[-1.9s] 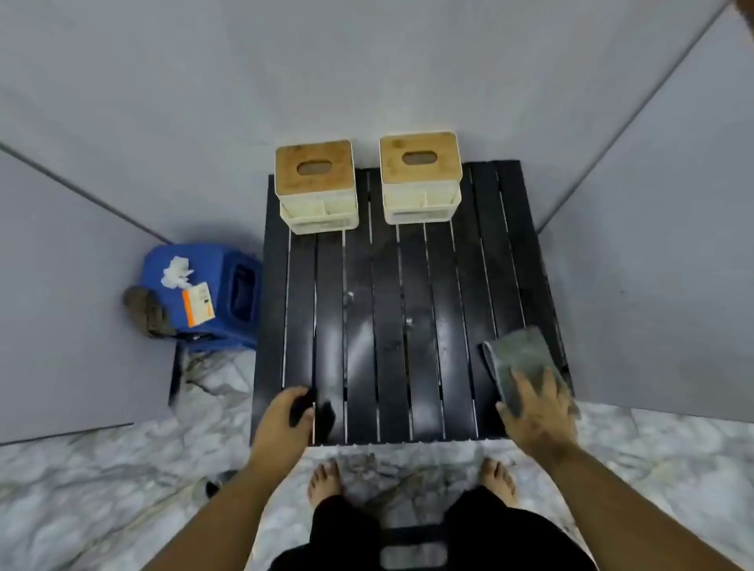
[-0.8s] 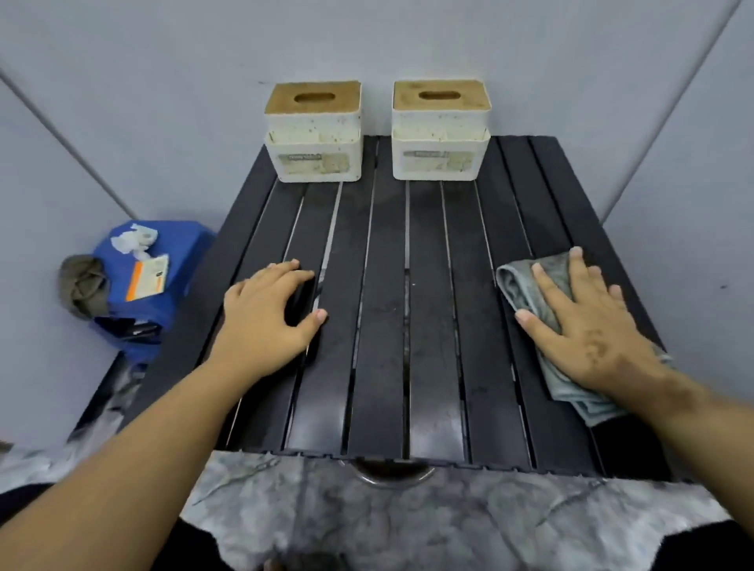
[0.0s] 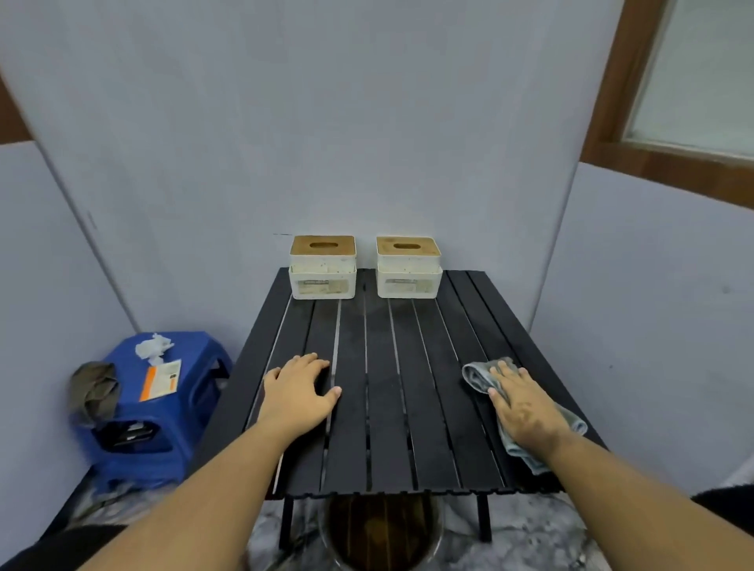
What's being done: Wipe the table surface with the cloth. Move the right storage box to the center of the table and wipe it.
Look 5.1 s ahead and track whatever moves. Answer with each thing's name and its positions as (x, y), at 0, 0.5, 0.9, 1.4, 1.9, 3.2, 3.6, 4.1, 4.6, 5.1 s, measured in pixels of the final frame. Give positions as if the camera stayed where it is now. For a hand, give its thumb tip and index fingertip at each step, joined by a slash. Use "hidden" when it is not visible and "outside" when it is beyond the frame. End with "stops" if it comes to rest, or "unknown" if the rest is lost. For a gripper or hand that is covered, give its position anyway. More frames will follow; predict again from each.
gray cloth: (509, 406) (486, 334) (447, 292) (441, 293) (469, 307) (505, 387) (451, 382) (440, 378) (438, 380) (408, 407)
white storage box with wooden lid: (409, 267) (409, 267) (409, 267) (407, 269) (422, 281) (408, 377) (402, 377) (405, 376) stops
left hand: (339, 385)/(328, 358) (359, 330)/(349, 310) (394, 273)/(384, 249) (394, 278)/(383, 254) (405, 304)/(389, 267) (383, 417)/(362, 365) (383, 418)/(367, 366) stops
right hand: (495, 397)/(497, 390) (486, 301)/(484, 318) (446, 258)/(443, 266) (419, 285)/(431, 251) (442, 305)/(459, 246) (518, 388)/(479, 328) (456, 401)/(425, 348) (392, 389)/(378, 367) (399, 387)/(384, 371) (375, 369)/(357, 363)

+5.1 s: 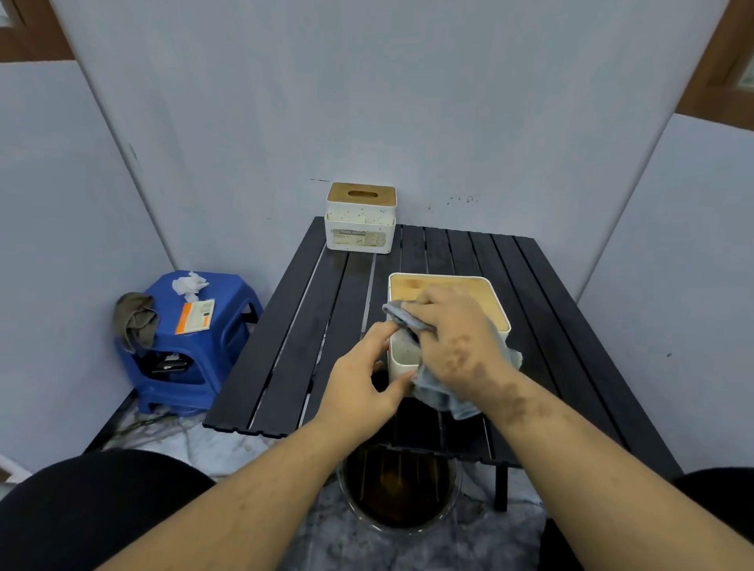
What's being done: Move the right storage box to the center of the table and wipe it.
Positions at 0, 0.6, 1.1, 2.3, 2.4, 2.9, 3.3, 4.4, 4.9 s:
gray cloth: (445, 367) (441, 340) (438, 346) (446, 328) (447, 327) (483, 315) (512, 334) (504, 342) (467, 351)
white storage box with wooden lid: (445, 333) (441, 336) (442, 333) (452, 335) (453, 336) (451, 333) (464, 344) (459, 343) (457, 342)
left hand: (414, 370)/(410, 321) (413, 371)/(408, 323) (411, 374)/(407, 322) (418, 372)/(407, 320) (416, 372)/(408, 320) (418, 374)/(409, 321) (426, 385)/(413, 325) stops
right hand: (413, 323)/(393, 316) (421, 278)/(426, 300) (414, 309)/(395, 280) (408, 294)/(391, 281) (406, 295)/(386, 286) (449, 274)/(429, 270) (480, 293)/(457, 286) (484, 329)/(461, 314) (454, 335)/(421, 322)

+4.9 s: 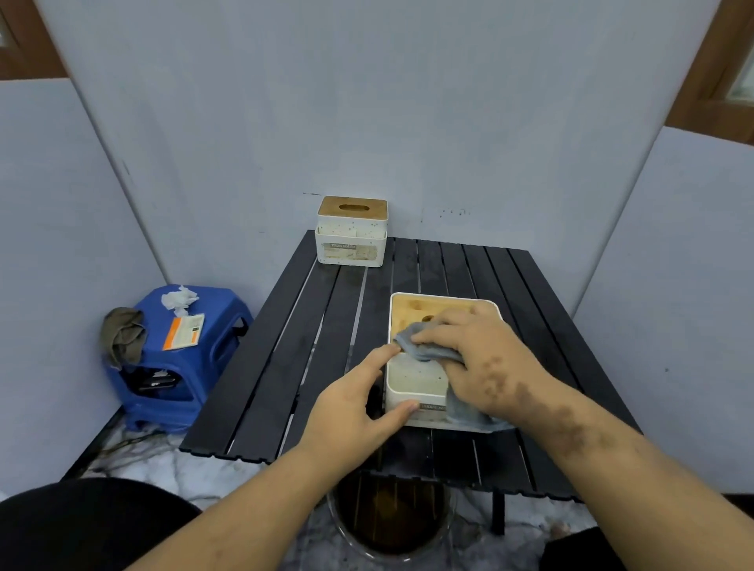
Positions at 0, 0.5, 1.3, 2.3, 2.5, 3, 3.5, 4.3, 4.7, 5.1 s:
gray cloth: (454, 371) (434, 345) (526, 374) (436, 361) (440, 345) (518, 379) (511, 376) (442, 353) (497, 342) (518, 394)
right hand: (440, 354)/(406, 340) (410, 303)/(380, 306) (523, 349)/(471, 337) (417, 313)/(390, 304) (422, 311)/(385, 294) (513, 335)/(467, 327) (510, 343)/(465, 328) (425, 308)/(403, 297) (469, 307)/(450, 304) (514, 356)/(461, 335)

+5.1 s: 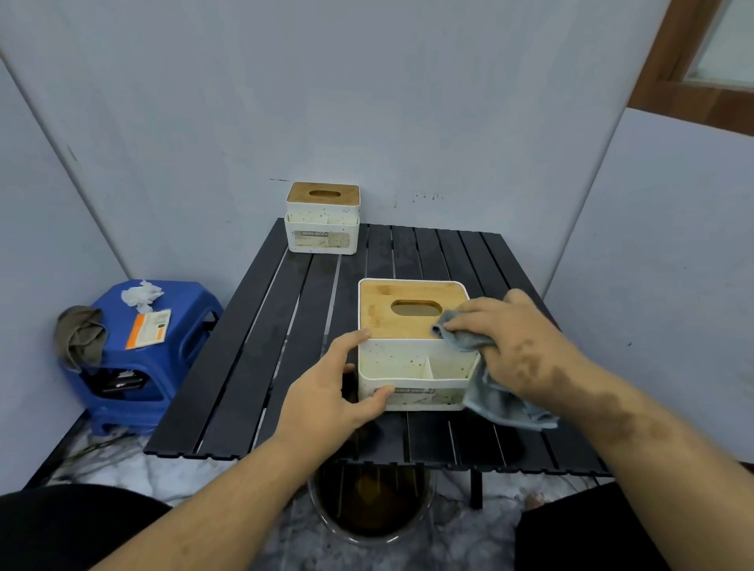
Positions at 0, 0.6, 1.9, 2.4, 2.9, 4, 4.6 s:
gray cloth: (489, 374) (478, 380) (525, 362) (513, 395) (500, 394) (477, 381) (484, 371)
white storage box with wooden lid: (416, 345) (417, 347) (426, 336) (424, 334) (406, 327) (396, 322) (388, 327)
left hand: (393, 395)/(372, 332) (393, 390)/(372, 331) (384, 366)/(372, 350) (380, 365)/(371, 347) (346, 294)/(351, 296) (346, 260)/(342, 269) (371, 339)/(360, 279)
right hand: (485, 337)/(432, 319) (495, 368)/(444, 339) (513, 328)/(496, 297) (474, 399)/(475, 331) (467, 353)/(462, 323) (448, 360)/(449, 323) (456, 345)/(462, 314)

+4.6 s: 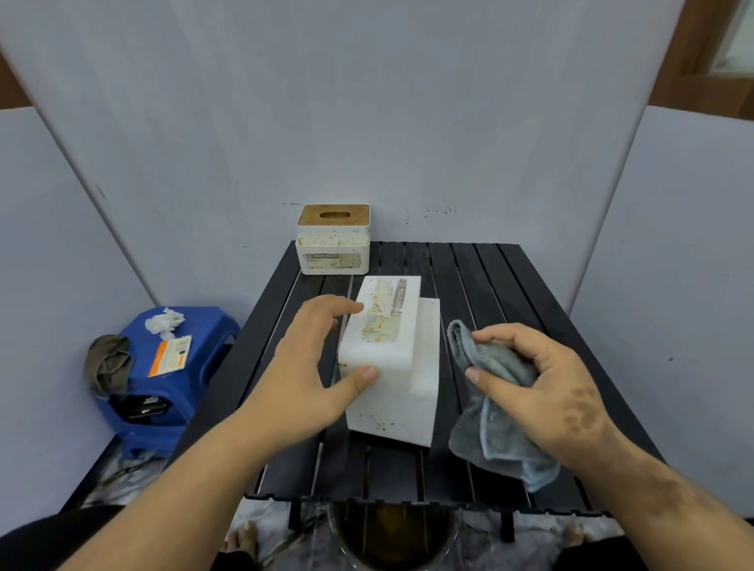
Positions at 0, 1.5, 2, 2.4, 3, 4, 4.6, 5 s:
gray cloth: (497, 406) (464, 379) (467, 378) (473, 375) (469, 371) (476, 334) (473, 320) (471, 319)
white storage box with wooden lid: (392, 359) (394, 358) (401, 359) (404, 358) (409, 361) (411, 359) (415, 349) (418, 346)
left hand: (374, 372)/(362, 308) (385, 374)/(370, 321) (395, 373)/(377, 315) (397, 373)/(381, 312) (402, 376)/(385, 328) (398, 375)/(386, 313) (402, 372)/(389, 329) (409, 369)/(390, 331)
right hand: (466, 376)/(470, 344) (429, 362)/(450, 318) (432, 367)/(451, 334) (435, 365)/(453, 334) (435, 370)/(447, 341) (443, 329)/(454, 306) (444, 308)/(445, 291) (443, 314)/(434, 300)

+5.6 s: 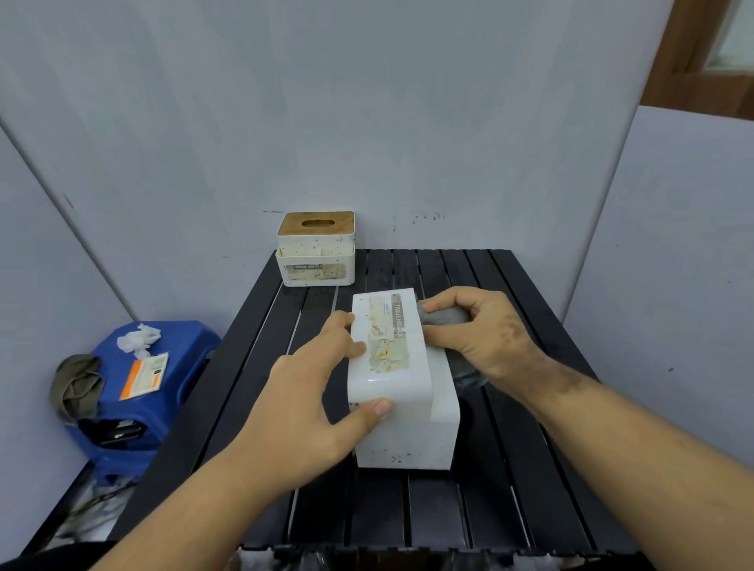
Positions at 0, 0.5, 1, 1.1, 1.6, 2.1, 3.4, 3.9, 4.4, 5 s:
gray cloth: (452, 333) (448, 323) (451, 326) (463, 327) (454, 324) (456, 321) (524, 401) (473, 394) (556, 417) (424, 341)
white storage box with wooden lid: (402, 378) (403, 377) (403, 379) (402, 381) (404, 379) (407, 378) (409, 385) (401, 387) (410, 395) (405, 394)
left hand: (389, 405)/(372, 356) (391, 404)/(372, 352) (389, 403)/(367, 335) (388, 401)/(367, 333) (390, 400)/(371, 333) (396, 402)/(375, 337) (400, 408)/(377, 330) (396, 402)/(373, 330) (394, 406)/(374, 338) (382, 403)/(371, 379)
right hand: (415, 335)/(423, 312) (411, 327)/(438, 300) (413, 334)/(437, 306) (428, 332)/(448, 302) (416, 331)/(423, 310) (418, 329)/(427, 311) (513, 412)/(506, 384) (434, 389)/(432, 383) (540, 411)/(535, 382) (397, 338)/(389, 300)

